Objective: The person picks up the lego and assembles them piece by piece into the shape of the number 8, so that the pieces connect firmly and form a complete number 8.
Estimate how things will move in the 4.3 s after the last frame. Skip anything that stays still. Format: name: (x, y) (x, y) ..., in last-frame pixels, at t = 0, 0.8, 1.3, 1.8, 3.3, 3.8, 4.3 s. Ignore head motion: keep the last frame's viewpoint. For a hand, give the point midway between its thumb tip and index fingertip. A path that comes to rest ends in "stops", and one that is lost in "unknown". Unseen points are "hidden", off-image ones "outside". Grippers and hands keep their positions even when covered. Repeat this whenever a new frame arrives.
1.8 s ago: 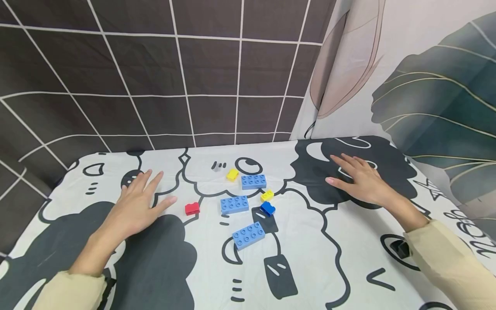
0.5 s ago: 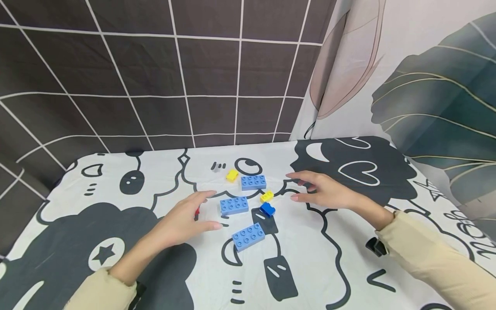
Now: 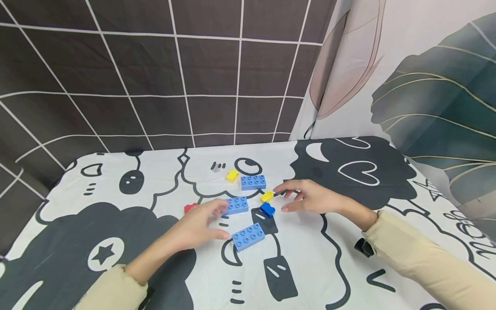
small dark blue brick: (267, 209) (267, 209) (267, 209) (268, 210) (266, 218) (263, 225) (260, 224)
left hand: (233, 221) (239, 238) (240, 241) (241, 243) (237, 237) stops
right hand: (282, 202) (271, 209) (271, 210) (271, 210) (268, 221) (264, 227) (261, 229)

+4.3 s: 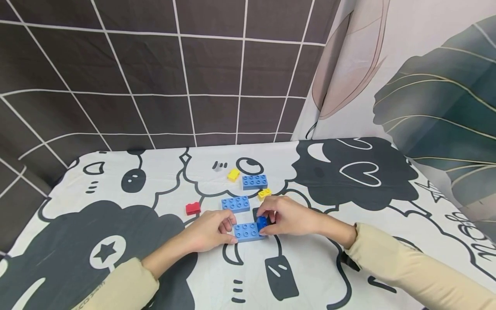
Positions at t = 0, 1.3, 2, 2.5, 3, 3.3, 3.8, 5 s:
left hand: (238, 236) (238, 237) (239, 236) (239, 236) (238, 236) (236, 234) (216, 212) (196, 208)

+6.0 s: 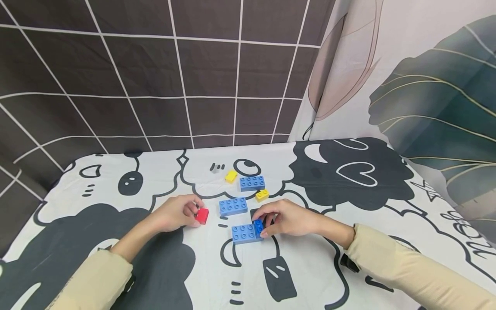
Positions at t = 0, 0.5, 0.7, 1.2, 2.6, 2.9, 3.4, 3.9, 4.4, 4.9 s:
small red brick: (202, 216) (202, 211) (208, 212) (225, 226) (236, 228) stops
left hand: (203, 218) (203, 215) (209, 216) (230, 229) (243, 233) (243, 234) (243, 234) (244, 234) (236, 220) (225, 205)

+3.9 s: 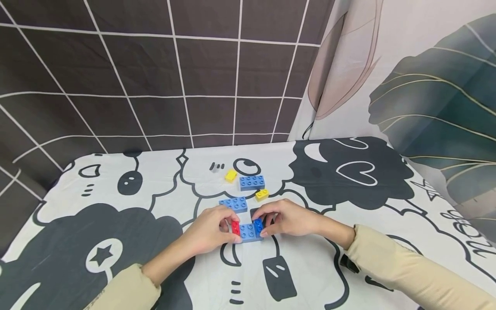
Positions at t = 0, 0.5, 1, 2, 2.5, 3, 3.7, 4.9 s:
light blue 2x4 brick: (233, 205) (233, 205) (233, 205) (233, 206) (232, 207) (233, 202) (244, 217) (247, 225)
left hand: (243, 234) (235, 219) (224, 205) (227, 209) (226, 208) (227, 206) (237, 222) (241, 228)

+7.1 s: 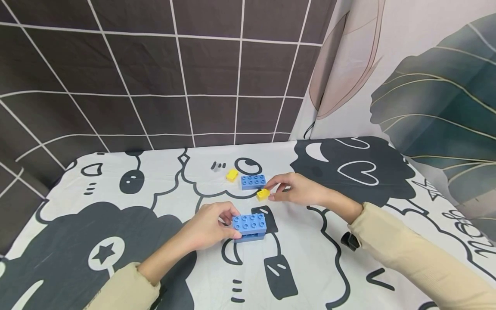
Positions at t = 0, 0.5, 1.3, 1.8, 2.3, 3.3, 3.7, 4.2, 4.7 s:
small yellow brick: (263, 194) (264, 194) (265, 198) (263, 200) (262, 201) (267, 205) (267, 203) (265, 211) (264, 214)
right hand: (272, 195) (272, 191) (272, 198) (268, 199) (266, 202) (270, 206) (270, 203) (268, 213) (266, 216)

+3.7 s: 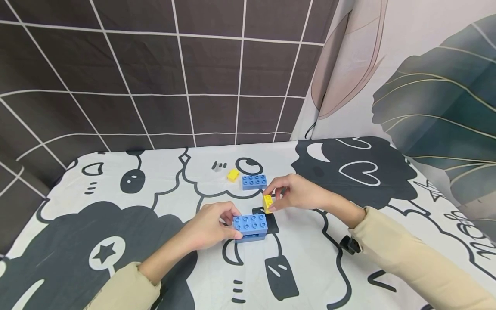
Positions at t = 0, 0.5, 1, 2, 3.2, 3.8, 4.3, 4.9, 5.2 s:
small yellow brick: (268, 203) (266, 212) (265, 214) stops
left hand: (244, 229) (244, 229) (244, 229) (244, 228) (244, 229) (233, 204) (227, 181) (233, 171) (235, 173)
right hand: (271, 204) (269, 213) (267, 216) (266, 221) stops

